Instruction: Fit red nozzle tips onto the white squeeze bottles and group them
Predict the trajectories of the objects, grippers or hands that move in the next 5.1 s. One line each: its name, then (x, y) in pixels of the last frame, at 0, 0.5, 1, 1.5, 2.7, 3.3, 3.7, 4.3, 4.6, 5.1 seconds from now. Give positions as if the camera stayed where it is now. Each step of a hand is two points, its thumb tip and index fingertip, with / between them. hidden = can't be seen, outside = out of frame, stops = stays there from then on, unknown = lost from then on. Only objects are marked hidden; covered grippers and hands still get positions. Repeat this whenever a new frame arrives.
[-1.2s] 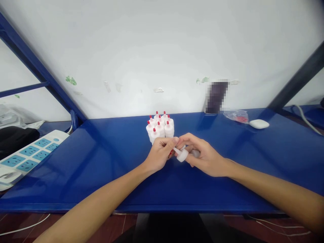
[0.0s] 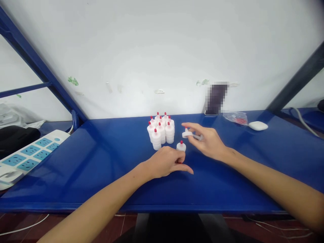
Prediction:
white nozzle cap: (187, 134) (181, 140) hidden hidden (185, 145) (184, 146) (187, 141) (189, 140) (192, 132) (189, 132)
small red nozzle tip: hidden hidden (180, 163) (183, 166) (177, 137) hidden hidden hidden hidden (188, 125)
left hand: (195, 175)/(176, 166) (188, 172)/(180, 167) (176, 156)/(180, 156) (182, 165)/(184, 166) (176, 138)/(181, 138) (182, 140)/(179, 130) (178, 138)/(175, 134) (181, 143)/(179, 134) (181, 144)/(182, 142) (181, 145)/(183, 144)
right hand: (189, 135)/(182, 127) (185, 144)/(177, 139) (191, 136)/(183, 129) (192, 136)/(189, 142) (188, 147)/(178, 140) (185, 149)/(177, 138) (190, 142)/(181, 132) (190, 142)/(185, 138) (191, 133)/(189, 133) (190, 135)/(186, 134)

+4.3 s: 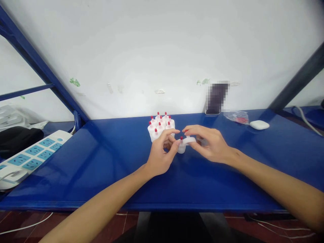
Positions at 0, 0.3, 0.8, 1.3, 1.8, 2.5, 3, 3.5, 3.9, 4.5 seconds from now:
white nozzle cap: (189, 140) (192, 131) (190, 132) (186, 134) (182, 133) (191, 146) (201, 162) (204, 159) (204, 160) (188, 140)
small red nozzle tip: hidden hidden (188, 125) (184, 126) (184, 125) hidden hidden hidden hidden (183, 137)
left hand: (181, 143)/(180, 134) (181, 144)/(182, 142) (181, 144)/(184, 144) (189, 162)/(193, 161) (190, 163)/(194, 163) (188, 149)/(186, 146) (199, 169)/(195, 162) (195, 165)/(198, 167) (195, 162)/(198, 164) (178, 144)/(181, 136)
right hand: (191, 142)/(186, 137) (192, 133)/(189, 132) (190, 134)/(186, 134) (188, 135)/(181, 133) (185, 139)/(178, 129) (195, 146)/(191, 127) (201, 154)/(187, 140) (199, 145)/(188, 148) (195, 150)/(189, 153) (185, 144)/(185, 135)

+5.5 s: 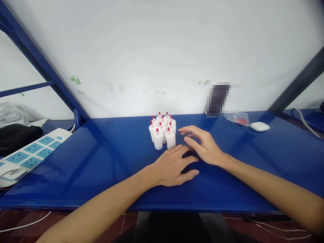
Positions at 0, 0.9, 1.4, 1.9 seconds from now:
left hand: (199, 174)/(199, 162) (195, 179)/(182, 179) (180, 148)/(177, 149) (169, 133)/(165, 131)
right hand: (185, 139)/(178, 131) (185, 143)/(189, 146) (184, 145)/(193, 144) (181, 144)/(188, 148)

